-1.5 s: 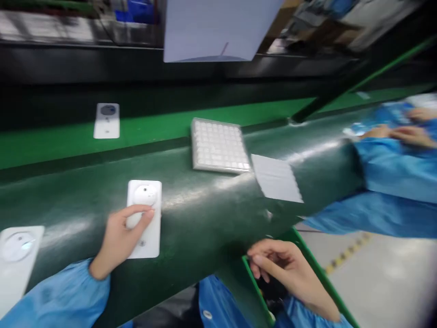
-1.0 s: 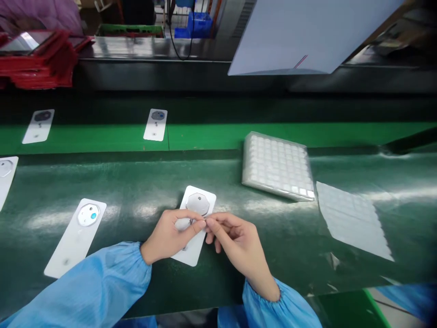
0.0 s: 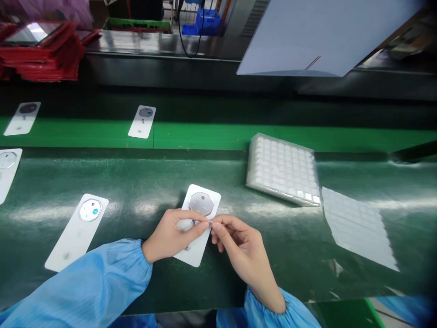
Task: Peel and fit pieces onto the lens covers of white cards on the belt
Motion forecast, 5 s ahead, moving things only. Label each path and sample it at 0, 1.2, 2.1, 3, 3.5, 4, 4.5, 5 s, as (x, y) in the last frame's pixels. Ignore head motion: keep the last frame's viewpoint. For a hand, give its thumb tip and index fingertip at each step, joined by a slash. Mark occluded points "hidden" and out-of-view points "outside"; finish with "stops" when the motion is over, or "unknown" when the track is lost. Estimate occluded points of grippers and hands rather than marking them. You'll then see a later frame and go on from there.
white phone back card with round lens cover: (197, 225) (200, 228) (205, 238) (147, 116) stops
white phone back card with round lens cover: (142, 121) (142, 121) (142, 121) (142, 121) (40, 116) (198, 239) (206, 244) (208, 242)
left hand: (208, 224)/(208, 225) (203, 225)/(207, 209) (205, 224)/(202, 211) (129, 109)/(117, 101) (80, 112)/(74, 114) (217, 242)/(208, 214) (220, 249)/(214, 241) (219, 245)/(215, 230)
right hand: (214, 223)/(210, 230) (213, 211)/(211, 216) (206, 222)/(200, 211) unknown

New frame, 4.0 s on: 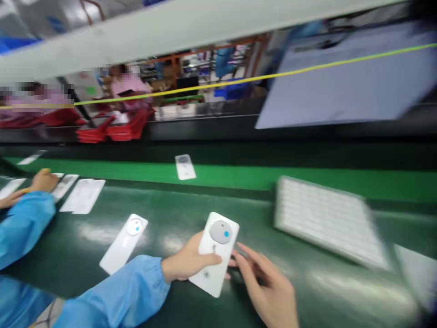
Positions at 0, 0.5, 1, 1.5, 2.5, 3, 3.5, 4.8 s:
white phone back card with round lens cover: (215, 254) (225, 267) (227, 265) (229, 263) (216, 261) (205, 244) (200, 239) (200, 239)
left hand: (233, 264)/(230, 244) (239, 278)/(237, 273) (238, 272)/(239, 265) (233, 267)/(235, 259) (234, 269)/(236, 266) (217, 242)/(220, 245) (215, 240)/(220, 241) (216, 243)/(221, 245)
right hand: (238, 260)/(234, 248) (243, 255)/(234, 250) outside outside (281, 193)/(278, 199) (224, 232)/(224, 236) (218, 238)/(217, 245) (222, 242)/(219, 244)

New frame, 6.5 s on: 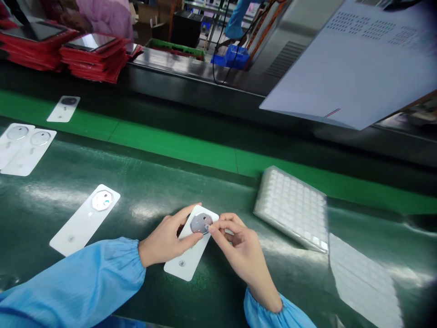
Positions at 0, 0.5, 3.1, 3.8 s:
white phone back card with round lens cover: (191, 242) (192, 243) (207, 137) (207, 137)
white phone back card with round lens cover: (86, 219) (86, 219) (168, 218) (183, 233)
left hand: (203, 235)/(201, 205) (202, 236)/(204, 206) (203, 218)/(189, 216) (199, 225)/(194, 231)
right hand: (209, 228)/(208, 233) (209, 226)/(207, 233) (205, 216)/(201, 203) (208, 216)/(202, 213)

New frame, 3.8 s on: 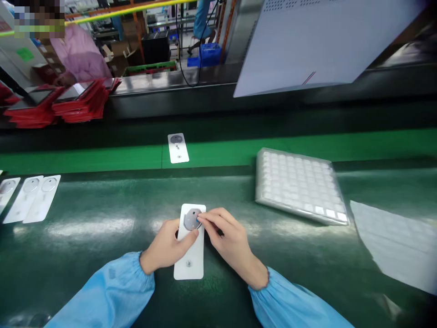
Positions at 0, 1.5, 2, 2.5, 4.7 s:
white phone back card with round lens cover: (190, 241) hidden hidden (180, 233) (192, 234)
right hand: (204, 219)/(197, 218) outside outside outside (200, 226)/(197, 223)

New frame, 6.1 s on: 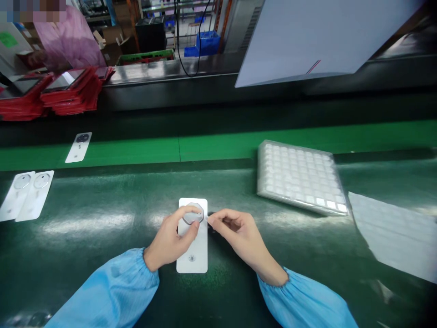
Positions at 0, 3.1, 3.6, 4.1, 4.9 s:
white phone back card with round lens cover: (193, 235) (193, 235) (193, 235) (209, 241) (200, 245)

